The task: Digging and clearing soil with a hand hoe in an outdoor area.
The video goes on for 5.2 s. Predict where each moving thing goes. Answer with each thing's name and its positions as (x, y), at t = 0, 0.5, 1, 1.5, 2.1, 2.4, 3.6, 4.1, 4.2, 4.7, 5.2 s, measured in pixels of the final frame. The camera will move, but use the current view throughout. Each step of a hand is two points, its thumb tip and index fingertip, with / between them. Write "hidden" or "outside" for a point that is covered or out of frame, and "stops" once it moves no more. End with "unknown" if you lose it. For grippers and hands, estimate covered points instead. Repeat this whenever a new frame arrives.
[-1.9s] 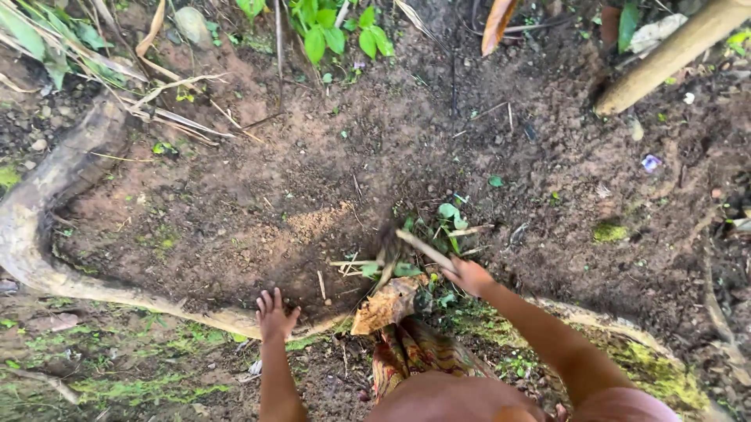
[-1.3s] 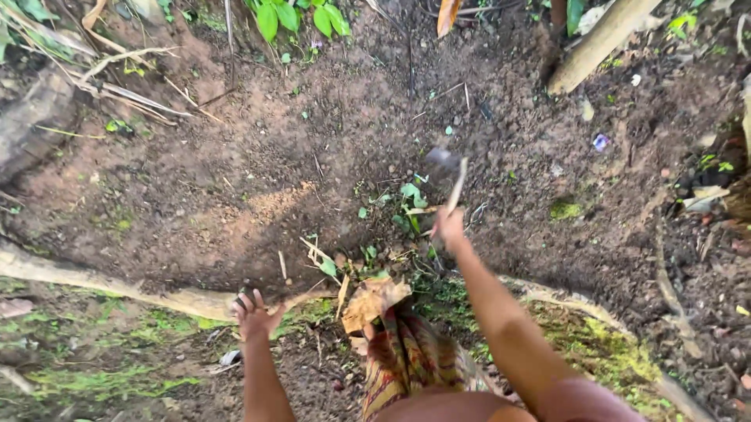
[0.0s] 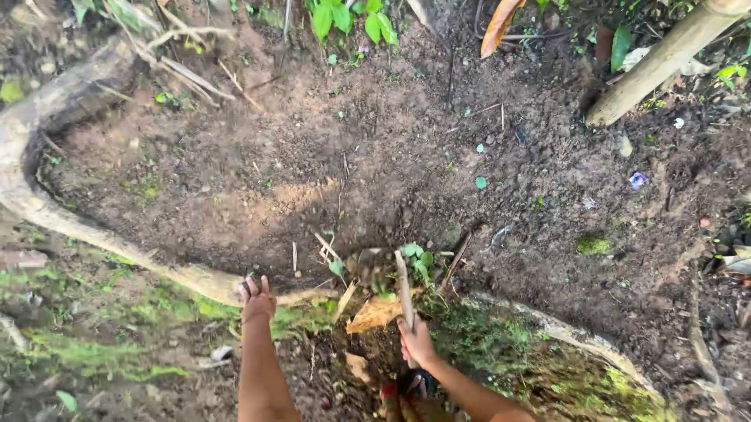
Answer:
hand hoe with wooden handle: (404, 281) (434, 220) (501, 273) (431, 313) (403, 296) (347, 219) (408, 277) (407, 268) (418, 257) (360, 313) (397, 272)
right hand: (398, 317)/(398, 321) (421, 249)/(425, 255) (477, 304)/(475, 310) (424, 352)/(428, 354) (399, 339)/(401, 342) (349, 244)/(349, 253) (419, 312)/(423, 313) (405, 296)/(404, 303) (414, 293)/(412, 297) (368, 348)/(372, 349) (390, 308)/(399, 305)

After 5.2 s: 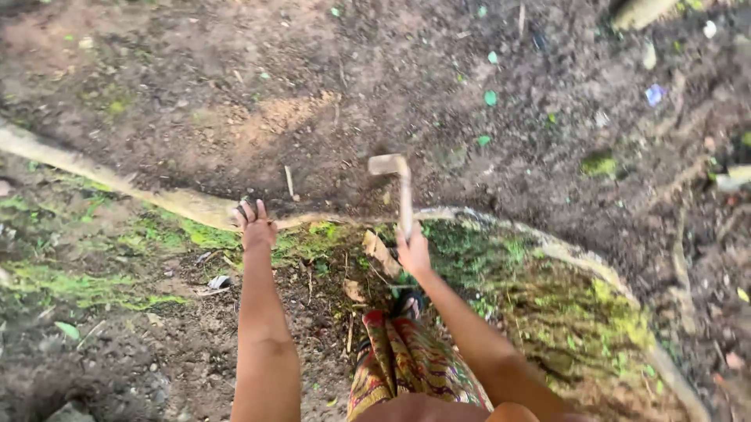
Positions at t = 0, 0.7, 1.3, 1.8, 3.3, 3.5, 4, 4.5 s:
hand hoe with wooden handle: (405, 192) (486, 243) (440, 327) outside outside outside outside outside
left hand: (281, 218)/(260, 191) (289, 209)/(270, 183) (302, 236)/(293, 219) (488, 318)/(486, 310) outside outside outside outside
right hand: (398, 229)/(407, 226) (461, 272)/(457, 274) (440, 355)/(427, 355) outside outside outside outside outside

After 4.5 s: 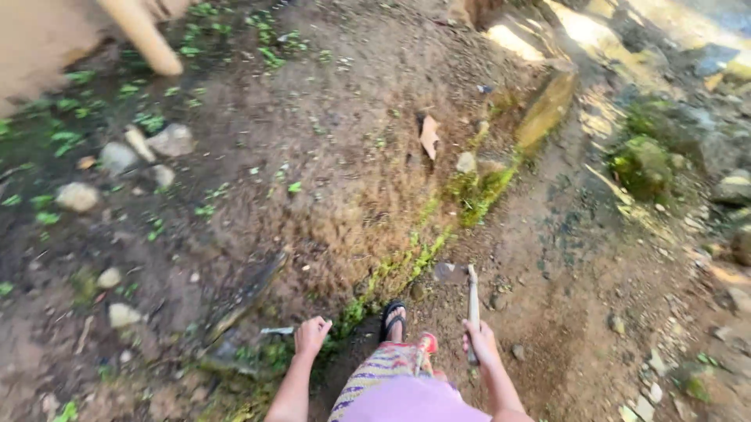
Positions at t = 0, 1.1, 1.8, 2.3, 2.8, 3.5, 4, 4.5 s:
hand hoe with wooden handle: (473, 295) (561, 179) (531, 156) (511, 61) (393, 17) outside outside outside
left hand: (335, 317)/(327, 322) (424, 239)/(416, 241) (427, 200)/(422, 203) (408, 177)/(406, 184) (332, 125)/(321, 122) unknown
right hand: (462, 317)/(463, 322) (556, 196)/(558, 203) (531, 170)/(533, 177) (511, 79)/(516, 87) (400, 31)/(404, 37) outside outside outside

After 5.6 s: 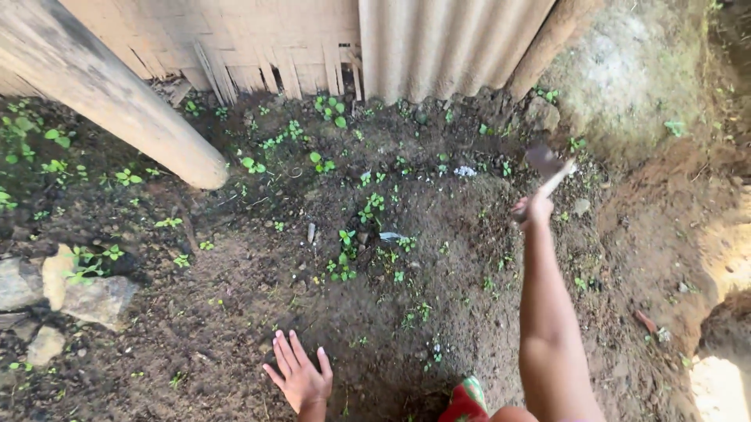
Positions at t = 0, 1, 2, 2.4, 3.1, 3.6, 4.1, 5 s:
hand hoe with wooden handle: (553, 179) (512, 166) (407, 293) (434, 384) outside outside outside outside
left hand: (320, 345)/(288, 327) (319, 349)/(287, 331) (324, 347)/(288, 329) outside outside outside outside outside
right hand: (545, 183)/(528, 190) (519, 182)/(512, 197) (420, 325)/(409, 333) (447, 421)/outside outside outside outside outside

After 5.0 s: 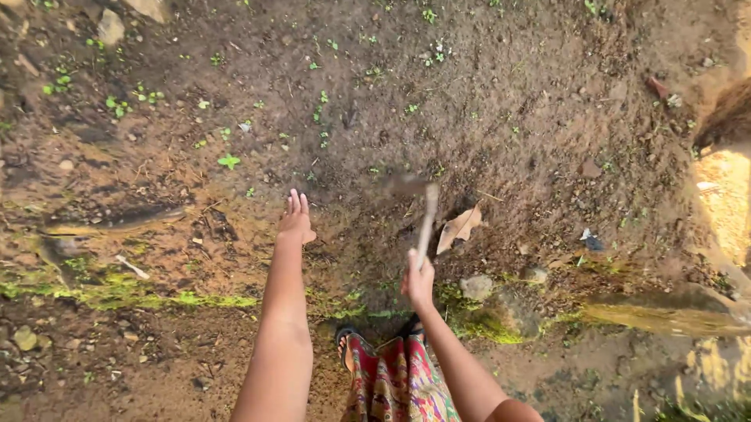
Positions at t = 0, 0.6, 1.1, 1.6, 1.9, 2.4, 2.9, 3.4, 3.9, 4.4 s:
hand hoe with wooden handle: (427, 217) (395, 258) (414, 248) (457, 210) (469, 196) (450, 205) (462, 190) (502, 174) (467, 202) (483, 189)
right hand: (405, 254)/(405, 264) (394, 292)/(395, 304) (417, 276)/(413, 295) (449, 242)/(442, 255) (450, 231)/(443, 236) (444, 235)/(443, 247) (449, 227)/(447, 232) (483, 208)/(477, 223) (461, 237)/(457, 250) (457, 228)/(449, 242)

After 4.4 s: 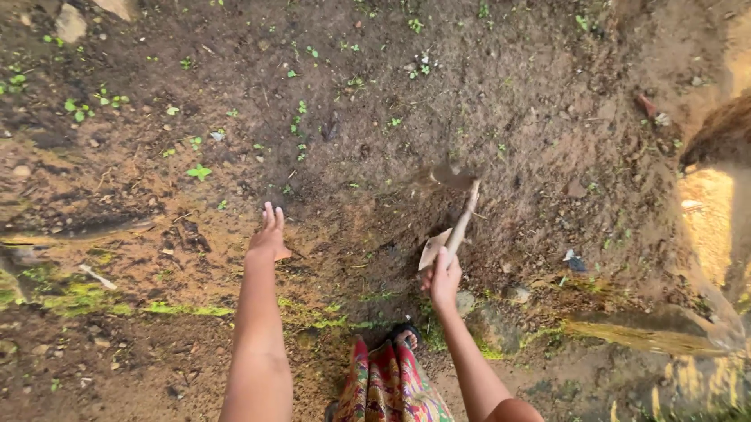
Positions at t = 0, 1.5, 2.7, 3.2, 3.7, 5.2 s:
hand hoe with wooden handle: (465, 211) (522, 193) (482, 190) (579, 190) (534, 159) (523, 152)
left hand: (283, 257)/(277, 206) (293, 257)/(282, 206) (298, 255)/(279, 204) (293, 248)/(277, 196) (298, 248)/(282, 198) (308, 244)/(283, 199)
right hand: (436, 251)/(428, 264) (492, 220)/(478, 230) (476, 218)/(465, 232) (550, 209)/(533, 223) (514, 186)/(508, 197) (515, 168)/(507, 185)

